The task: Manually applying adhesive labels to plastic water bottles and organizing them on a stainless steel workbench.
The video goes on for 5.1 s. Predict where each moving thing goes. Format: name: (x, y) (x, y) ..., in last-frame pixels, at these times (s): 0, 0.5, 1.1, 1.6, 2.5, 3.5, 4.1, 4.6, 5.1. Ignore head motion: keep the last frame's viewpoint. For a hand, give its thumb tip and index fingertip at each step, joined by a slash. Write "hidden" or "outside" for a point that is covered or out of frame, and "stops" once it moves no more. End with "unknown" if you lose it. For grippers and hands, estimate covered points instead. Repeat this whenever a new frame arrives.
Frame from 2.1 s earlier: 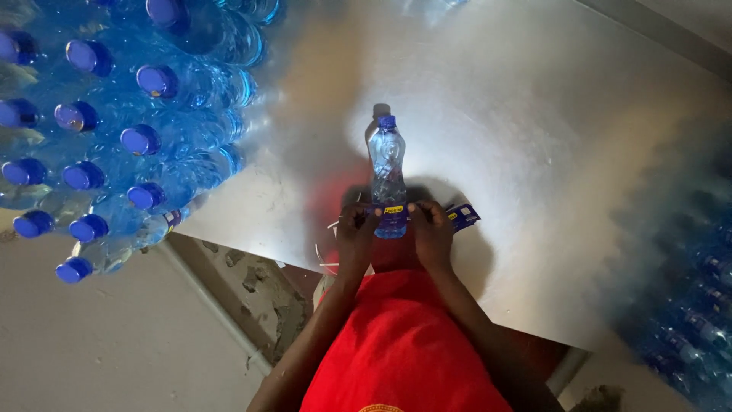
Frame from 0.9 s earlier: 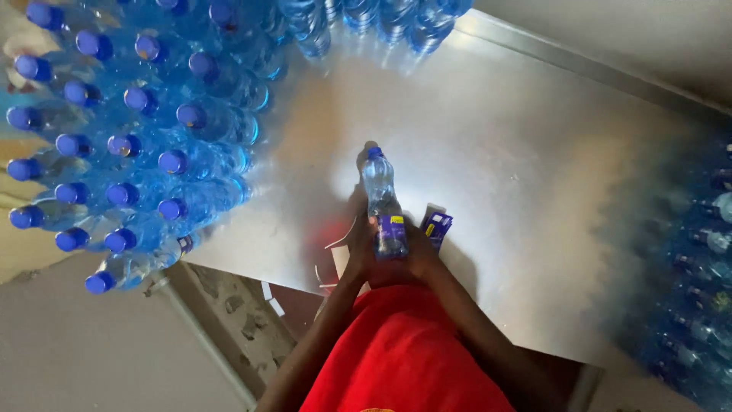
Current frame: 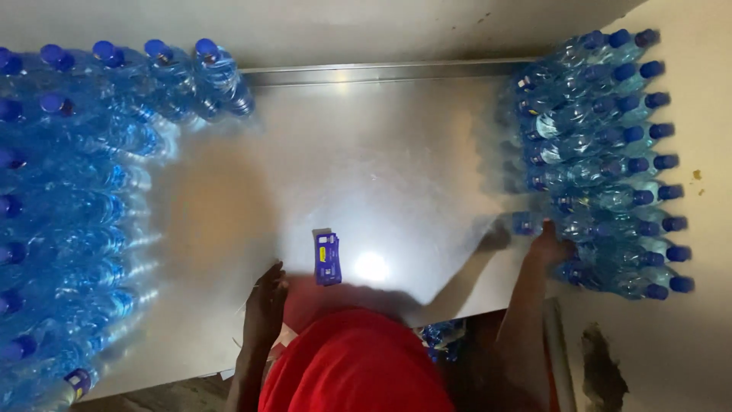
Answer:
clear blue-capped water bottle: (560, 228) (587, 226) hidden hidden hidden hidden hidden hidden hidden
purple and yellow adhesive label: (327, 256) (327, 256) (330, 258) (331, 271) (336, 301) (337, 305) (316, 339) (290, 275) (245, 257)
white label backing paper: hidden hidden hidden hidden hidden hidden hidden (219, 267) (267, 321)
left hand: (284, 282)/(279, 263) (295, 288)/(294, 277) (293, 296)/(283, 281) (317, 261)/(322, 255) (333, 281)/(326, 281) (280, 337)/(261, 316) (329, 333)/(326, 327) (155, 340)/(164, 328) (274, 276)/(244, 264)
right hand: (551, 214)/(563, 231) (537, 208)/(561, 217) (333, 238)/(339, 239) (354, 253)/(346, 253) (356, 280)/(356, 283) (360, 292)/(358, 293) (335, 319)/(334, 311) (316, 286)/(312, 282) (277, 261)/(279, 252)

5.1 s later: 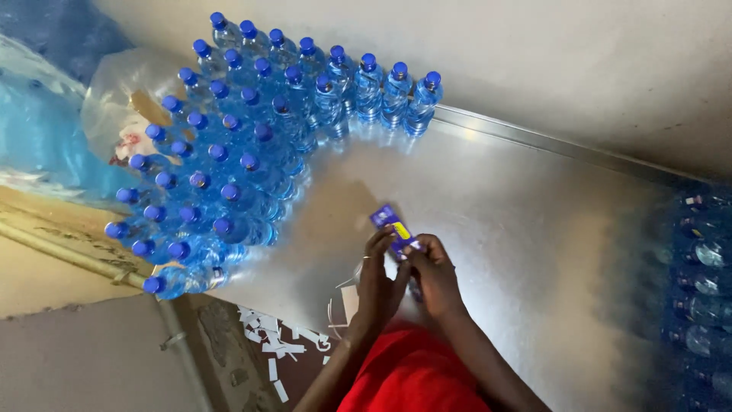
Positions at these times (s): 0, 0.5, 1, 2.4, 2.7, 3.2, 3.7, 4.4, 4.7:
clear blue-capped water bottle: (329, 108) (330, 104) (381, 210) (383, 212) (381, 210) (382, 221) (386, 240) (530, 292) (604, 380)
purple and yellow adhesive label: (396, 231) (448, 249) (397, 251) (389, 242) (384, 239) (390, 245) (395, 258) (502, 320) (566, 354)
left hand: (406, 258)/(392, 236) (352, 109)/(311, 102) (397, 210)/(379, 220) (378, 233)/(377, 234) (373, 233)/(371, 229) (378, 239)/(369, 239) (383, 245)/(378, 248) (510, 336)/(509, 280) (474, 302)/(483, 281)
right hand: (409, 250)/(412, 244) (466, 253)/(472, 246) (412, 248)/(416, 249) (405, 236)/(406, 242) (394, 222)/(394, 226) (398, 228)/(390, 232) (405, 256)/(394, 257) (510, 306)/(521, 288) (592, 378)/(612, 387)

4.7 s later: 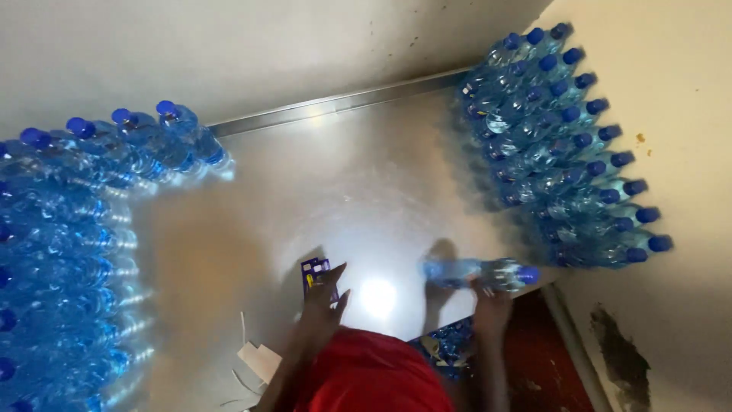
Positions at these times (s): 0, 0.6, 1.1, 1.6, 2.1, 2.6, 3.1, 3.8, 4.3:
clear blue-capped water bottle: (480, 274) (561, 214) hidden hidden hidden hidden hidden hidden hidden
purple and yellow adhesive label: hidden (319, 290) (324, 284) (336, 288) (307, 308) (311, 337) (311, 323) (326, 339) (324, 345)
left hand: (347, 293)/(345, 268) (292, 367)/(289, 346) (293, 382)/(288, 368) (261, 410)/(260, 397) (299, 313)/(293, 313) (287, 340)/(284, 336) (296, 349)/(290, 347) (295, 361)/(299, 364) (304, 367)/(311, 376)
right hand: (472, 279)/(489, 274) (553, 217)/(571, 227) (328, 271)/(334, 264) (337, 277)/(332, 270) (318, 301)/(310, 304) (321, 329)/(319, 331) (319, 320)/(321, 325) (330, 336)/(336, 341) (321, 349)/(319, 333)

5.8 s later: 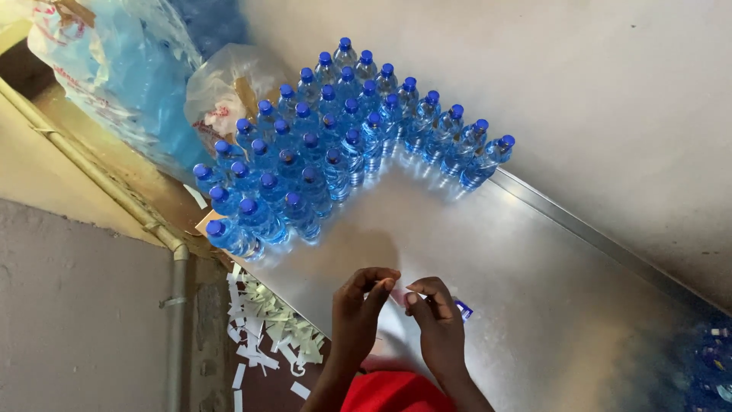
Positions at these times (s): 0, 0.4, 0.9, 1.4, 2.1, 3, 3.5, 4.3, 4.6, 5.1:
clear blue-capped water bottle: (302, 217) (302, 217) (302, 217) (341, 243) (391, 266) (393, 266) (387, 269) (394, 275) (462, 302) outside
purple and yellow adhesive label: (401, 294) (404, 291) (457, 258) (433, 277) (394, 290) (395, 287) (387, 289) (398, 295) (442, 326) outside
left hand: (392, 282)/(394, 280) (404, 285)/(406, 281) (326, 283)/(300, 254) (352, 248)/(336, 240) (386, 286)/(381, 290) (389, 281)/(387, 283) (378, 284)/(375, 278) (392, 275)/(386, 280) (441, 314)/(446, 289) (379, 353)/(382, 324)
right hand: (411, 294)/(408, 294) (408, 292)/(405, 291) (475, 275)/(470, 268) (438, 291)/(448, 285) (404, 284)/(402, 296) (408, 279)/(407, 290) (401, 275)/(397, 280) (408, 293)/(403, 291) (455, 297)/(452, 299) outside

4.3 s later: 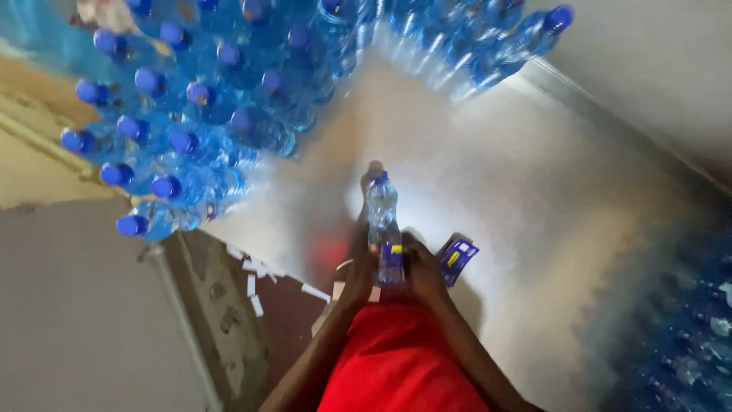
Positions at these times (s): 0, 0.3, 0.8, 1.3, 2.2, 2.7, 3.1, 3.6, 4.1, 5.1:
clear blue-capped water bottle: (385, 229) (475, 265) outside outside hidden hidden hidden hidden hidden hidden
purple and yellow adhesive label: (391, 254) (444, 289) (595, 399) hidden hidden hidden hidden hidden hidden hidden
purple and yellow adhesive label: hidden hidden (443, 255) (443, 255) (473, 269) (506, 310) (508, 308) (495, 313) (496, 298) (504, 319)
white label backing paper: hidden hidden hidden hidden hidden hidden hidden hidden (415, 288) outside
left hand: (382, 240)/(375, 240) (444, 280)/(450, 246) (375, 306)/(376, 275) (332, 297)/(342, 277) (351, 289)/(343, 268) (522, 322)/(520, 307) (524, 327)/(518, 313) (514, 321)/(514, 320) (412, 276)/(405, 273) (503, 354)/(507, 341)
right hand: (403, 247)/(397, 239) (460, 258)/(455, 250) outside outside (485, 269)/(483, 265) (526, 316)/(536, 297) (531, 327)/(525, 335) (518, 326)/(514, 338) (525, 325)/(521, 337) (508, 350)/(506, 352)

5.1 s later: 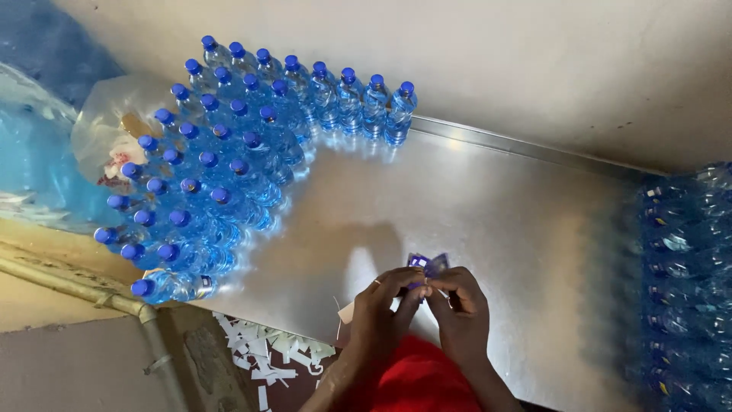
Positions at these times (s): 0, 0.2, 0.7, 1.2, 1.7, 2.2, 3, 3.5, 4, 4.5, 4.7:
clear blue-capped water bottle: (245, 211) (245, 211) (245, 211) (245, 211) (245, 211) (245, 211) (245, 211) (245, 211) (245, 211) (329, 237) (351, 248)
purple and yellow adhesive label: (430, 275) (432, 277) (421, 290) (421, 300) (450, 284) (423, 294) (407, 296) (317, 242) (390, 250) (389, 277) (374, 278)
left hand: (423, 290)/(423, 278) (420, 287)/(424, 285) (412, 289)/(414, 284) (412, 295)/(413, 295) (320, 301)/(328, 281) (419, 297)/(420, 300) (393, 282)/(390, 282) (329, 276)/(313, 261) (279, 219)/(237, 220) (340, 236)/(325, 236) (361, 249)/(348, 258)
right hand: (427, 287)/(426, 288) (424, 293)/(424, 293) (427, 290)/(425, 291) (423, 300)/(420, 304) (444, 287)/(444, 280) (421, 299)/(424, 289) (445, 288)/(432, 289) (367, 296)/(354, 285) (402, 260)/(409, 255) (400, 267)/(401, 266) (384, 270)/(384, 265)

